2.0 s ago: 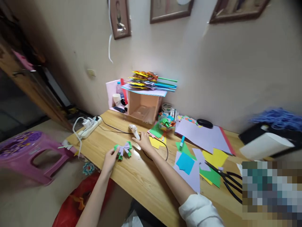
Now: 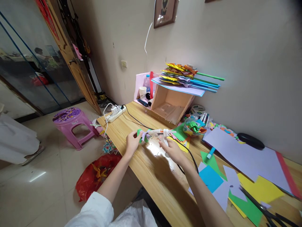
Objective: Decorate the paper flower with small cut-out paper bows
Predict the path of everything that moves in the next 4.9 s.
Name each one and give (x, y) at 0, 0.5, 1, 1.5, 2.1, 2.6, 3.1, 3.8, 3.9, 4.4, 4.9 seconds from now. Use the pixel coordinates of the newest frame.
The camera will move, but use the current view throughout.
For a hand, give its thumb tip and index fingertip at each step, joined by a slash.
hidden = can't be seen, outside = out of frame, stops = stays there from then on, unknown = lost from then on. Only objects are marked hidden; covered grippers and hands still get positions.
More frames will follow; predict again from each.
green and lilac paper bow: (143, 136) (139, 137) (166, 150) (209, 155) (218, 172) (219, 180) (220, 181) (221, 177) (221, 177) (226, 180) (227, 180)
white hot glue gun: (162, 134) (162, 124) stops
small blue paper heart: hidden hidden hidden hidden (234, 177) (223, 179) (226, 181) (223, 176) (223, 177) (226, 180) (228, 180)
left hand: (143, 132)/(142, 135) (137, 135)/(136, 137) (165, 146)/(163, 145) (208, 149)/(199, 152) (213, 164)/(207, 167) (218, 173)/(212, 175) (224, 175)/(217, 179) (224, 179)/(217, 171) (225, 180)/(218, 171) (225, 182)/(220, 168) (225, 181)/(217, 169)
right hand: (160, 141)/(161, 147) (160, 128)/(159, 130) unknown

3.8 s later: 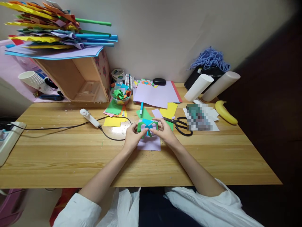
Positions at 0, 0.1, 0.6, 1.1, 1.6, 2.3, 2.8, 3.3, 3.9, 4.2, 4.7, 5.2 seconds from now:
black smartphone: (198, 117) (198, 117) (198, 117) (198, 117) (198, 117) (198, 117) (198, 117) (198, 117) (198, 114) (197, 113) (195, 111) (198, 116)
right hand: (150, 130)/(153, 120) (150, 130)/(152, 122) (152, 131)/(156, 124) (152, 131)/(157, 124) (154, 128)/(154, 125) (159, 123)/(160, 123) (160, 120)/(158, 120) (163, 119)/(161, 119) (205, 116)/(200, 112) (200, 117)/(201, 108) (192, 117)/(202, 111) (202, 118)/(205, 117)

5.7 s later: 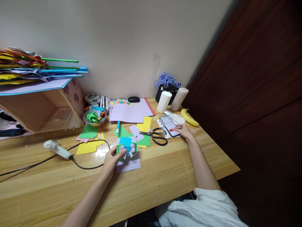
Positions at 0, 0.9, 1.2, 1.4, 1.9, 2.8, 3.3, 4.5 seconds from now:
left hand: (126, 150)/(126, 147) (124, 147)/(125, 145) (123, 147)/(124, 146) (123, 148)/(124, 145) (124, 149)/(123, 142) (127, 153)/(122, 147) (129, 155)/(125, 151) (130, 153)/(128, 148)
right hand: (173, 128)/(176, 126) (177, 122)/(176, 121) (180, 122)/(180, 121) (179, 121)/(179, 120) (179, 119)/(178, 119) (130, 152)/(129, 149) (132, 154)/(131, 153) (132, 154)/(131, 151)

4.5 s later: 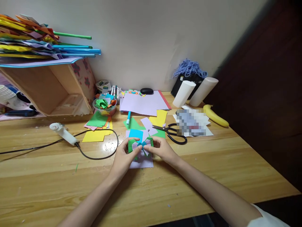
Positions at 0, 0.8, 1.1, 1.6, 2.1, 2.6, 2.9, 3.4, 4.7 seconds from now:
green and lilac paper bow: (141, 147) (142, 146) (142, 148) (143, 146) (144, 147) (146, 139) (144, 147) (137, 147) (182, 124)
small blue paper heart: (142, 144) (143, 144) (143, 145) (143, 145) (144, 145) hidden hidden hidden (185, 120)
layered paper flower on a blue stick: (129, 118) (129, 118) (129, 118) (129, 118) (129, 118) (129, 118) (129, 118) (129, 118) (129, 93)
left hand: (142, 146)/(139, 140) (143, 147)/(137, 139) (143, 146)/(139, 150) (144, 147)/(141, 147) (145, 147)/(142, 151) (139, 144)/(135, 134) (135, 139)/(140, 138) (134, 141)/(134, 142) (135, 103)/(132, 103)
right hand: (145, 147)/(143, 144) (145, 144)/(148, 146) (143, 147)/(144, 147) (145, 146)/(147, 147) (146, 146)/(147, 148) (155, 144)/(149, 143) (154, 150)/(145, 152) (149, 151)/(140, 152) (187, 123)/(187, 122)

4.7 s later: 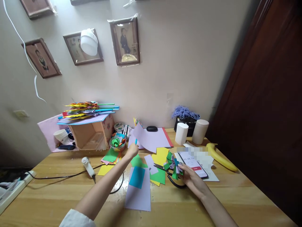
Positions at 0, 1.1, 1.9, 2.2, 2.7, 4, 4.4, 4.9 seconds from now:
green and lilac paper bow: (174, 166) (142, 134) (143, 133) (141, 136) (143, 133) (150, 154) stops
white hot glue gun: (88, 167) (88, 167) (88, 167) (88, 167) (88, 167) (88, 167) (96, 159) (86, 162)
small blue paper heart: (176, 162) (142, 131) (143, 130) (141, 134) (143, 131) (151, 151) stops
layered paper flower on a blue stick: (136, 134) (145, 114) (142, 115) (140, 116) (142, 116) (52, 150) (51, 156) (67, 152)
left hand: (140, 143)/(138, 142) (145, 160)/(147, 163) (147, 162)/(150, 165) (145, 162)/(149, 165) (147, 163)/(150, 165) (54, 196)/(62, 201) (56, 193)/(66, 198) (67, 190)/(76, 195)
right hand: (178, 166)/(179, 165) (144, 131)/(145, 132) (145, 130)/(146, 130) (144, 134)/(146, 133) (145, 130)/(148, 129) (83, 177)/(87, 174) (88, 169)/(91, 170) (79, 172)/(87, 177)

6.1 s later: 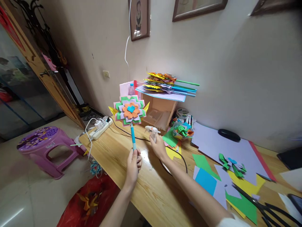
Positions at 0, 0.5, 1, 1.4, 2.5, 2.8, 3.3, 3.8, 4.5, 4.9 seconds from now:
green and lilac paper bow: (232, 165) (232, 165) (230, 161) (237, 160) (227, 154) (228, 155) (228, 156) (222, 156) stops
white hot glue gun: (153, 132) (147, 134) stops
small blue paper heart: (232, 161) (232, 161) (232, 158) (238, 157) (229, 150) (231, 151) (230, 153) (225, 152) stops
layered paper flower on a blue stick: (130, 111) (173, 107) (231, 114) (219, 119) (229, 128) (233, 129) stops
left hand: (138, 149)/(140, 155) (173, 155)/(172, 161) (221, 161)/(218, 166) (213, 160)/(212, 166) (221, 172)/(222, 181) (222, 174)/(223, 182) (222, 176)/(224, 183) (223, 177)/(224, 184) stops

